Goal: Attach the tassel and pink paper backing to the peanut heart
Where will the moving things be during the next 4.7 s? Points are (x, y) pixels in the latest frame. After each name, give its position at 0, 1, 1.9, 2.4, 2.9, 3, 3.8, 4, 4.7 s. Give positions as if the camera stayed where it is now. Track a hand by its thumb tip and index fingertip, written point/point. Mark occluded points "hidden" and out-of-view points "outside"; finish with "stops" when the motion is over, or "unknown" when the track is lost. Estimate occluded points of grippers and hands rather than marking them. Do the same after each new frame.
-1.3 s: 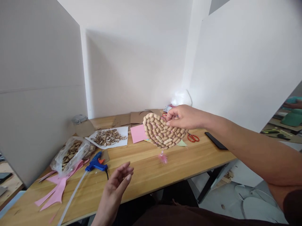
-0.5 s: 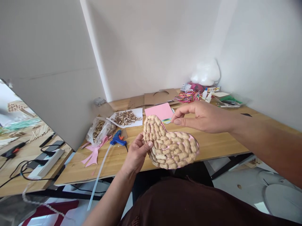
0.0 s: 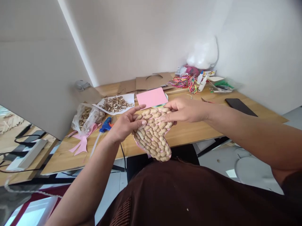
peanut-shell heart with pink backing: (152, 132) (149, 117) (143, 110) (142, 112) (141, 116) (141, 116) (145, 118) stops
red-handled scissors: (207, 102) (205, 105) (195, 122) (186, 137) (177, 137) (177, 137) (175, 140) stops
left hand: (147, 122)/(143, 105) (142, 119)/(142, 113) (134, 112)/(136, 105) (133, 114)/(135, 106) (134, 117)/(137, 108) (134, 117)/(137, 109) (139, 119)/(142, 111) stops
right hand: (159, 123)/(164, 123) (199, 109)/(201, 109) unknown

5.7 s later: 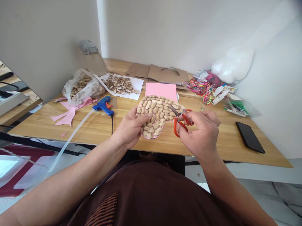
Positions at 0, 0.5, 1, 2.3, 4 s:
peanut-shell heart with pink backing: (157, 114) (151, 115) (147, 116) (74, 139) (63, 168)
red-handled scissors: (181, 118) (210, 117) (218, 120) (189, 126) (189, 126)
blue hot glue gun: (104, 105) (104, 105) (104, 105) (104, 105) (133, 106)
left hand: (155, 115)/(152, 106) (147, 116)/(145, 110) (141, 116)/(142, 111) (61, 144)/outside (57, 167)/(58, 157)
right hand: (179, 120)/(181, 121) (207, 119)/(211, 122) (214, 118)/(220, 122) (97, 143)/(80, 138) (127, 125)/(138, 123)

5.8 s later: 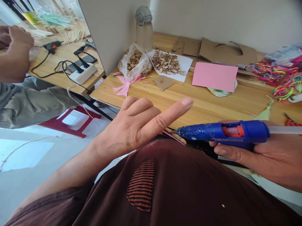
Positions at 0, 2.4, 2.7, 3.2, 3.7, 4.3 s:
peanut-shell heart with pink backing: (169, 134) (154, 122) (129, 108) (103, 85) (122, 79) (142, 82)
blue hot glue gun: (226, 134) (223, 113) (197, 90) (164, 82) (151, 65) (151, 65)
left hand: (159, 126)/(184, 102) (151, 118)/(159, 85) (129, 107)/(118, 65) (101, 87)/(56, 19) (118, 82)/(97, 21) (134, 83)/(118, 20)
right hand: (218, 151)/(204, 120) (214, 126)/(209, 120) (196, 96)/(193, 87) (167, 90)/(168, 81) (150, 85)/(148, 68) (144, 86)/(148, 85)

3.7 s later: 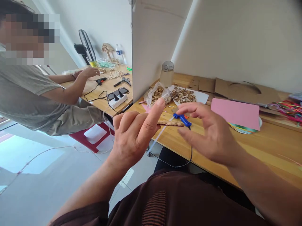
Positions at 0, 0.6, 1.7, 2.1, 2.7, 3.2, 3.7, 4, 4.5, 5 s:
peanut-shell heart with pink backing: (165, 124) (177, 125) (175, 127) (177, 128) (180, 130) (181, 132) (179, 132) (180, 132) (175, 132) (177, 133)
left hand: (157, 121)/(164, 101) (168, 123)/(178, 105) (172, 125)/(170, 121) (170, 126)/(173, 119) (170, 131)/(177, 126) (173, 131)/(176, 126) (177, 132)/(173, 125) (175, 132)/(175, 127) (176, 132)/(169, 127) (176, 132)/(170, 128)
right hand: (180, 125)/(179, 112) (175, 126)/(179, 125) (181, 130)/(177, 131) (173, 131)/(181, 124) (175, 132)/(180, 129) (177, 133)/(179, 130) (181, 136)/(179, 130) (179, 133)/(179, 132) (183, 135)/(183, 135) (182, 139)/(185, 133)

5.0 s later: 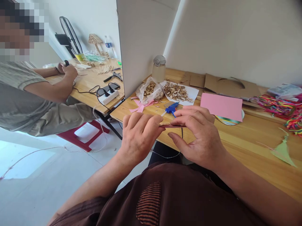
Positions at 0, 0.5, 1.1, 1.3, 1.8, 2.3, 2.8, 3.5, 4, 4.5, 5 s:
peanut-shell heart with pink backing: (166, 126) (165, 127) (167, 128) (169, 128) (171, 128) (172, 128) (172, 129) (170, 128) (172, 128) (174, 129) (176, 129)
left hand: (165, 125)/(159, 121) (167, 126)/(160, 121) (167, 127)/(161, 123) (167, 128)/(161, 123) (167, 128)/(163, 125) (163, 127)/(165, 129) (168, 128)/(165, 129) (167, 126)/(163, 128) (169, 127)/(164, 127) (170, 128)/(167, 128) (171, 127)/(170, 127)
right hand: (171, 131)/(173, 126) (176, 132)/(168, 134) (175, 136)/(168, 138) (176, 132)/(177, 126) (175, 130)/(176, 124) (176, 132)/(175, 125) (178, 133)/(175, 128) (177, 133)/(173, 128) (176, 135)/(175, 126) (178, 134)/(175, 127) (180, 134)/(177, 128)

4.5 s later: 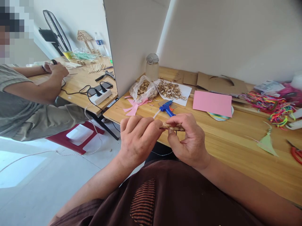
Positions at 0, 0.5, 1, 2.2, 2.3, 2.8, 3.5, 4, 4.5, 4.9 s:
peanut-shell heart with pink backing: (167, 127) (168, 126) (169, 126) (171, 124) (173, 125) (181, 127) (184, 127) (183, 127) (184, 130) (183, 131)
left hand: (162, 125)/(160, 125) (163, 125)/(162, 125) (163, 126)/(164, 125) (168, 123)/(163, 122) (169, 124)/(164, 122) (174, 126)/(180, 131) (176, 126)/(181, 128) stops
right hand: (171, 132)/(167, 125) (172, 131)/(168, 125) (174, 130)/(169, 125) (176, 132)/(178, 117) (176, 131)/(178, 119) (181, 130)/(181, 126) (183, 129)/(184, 125) (182, 131)/(184, 126) stops

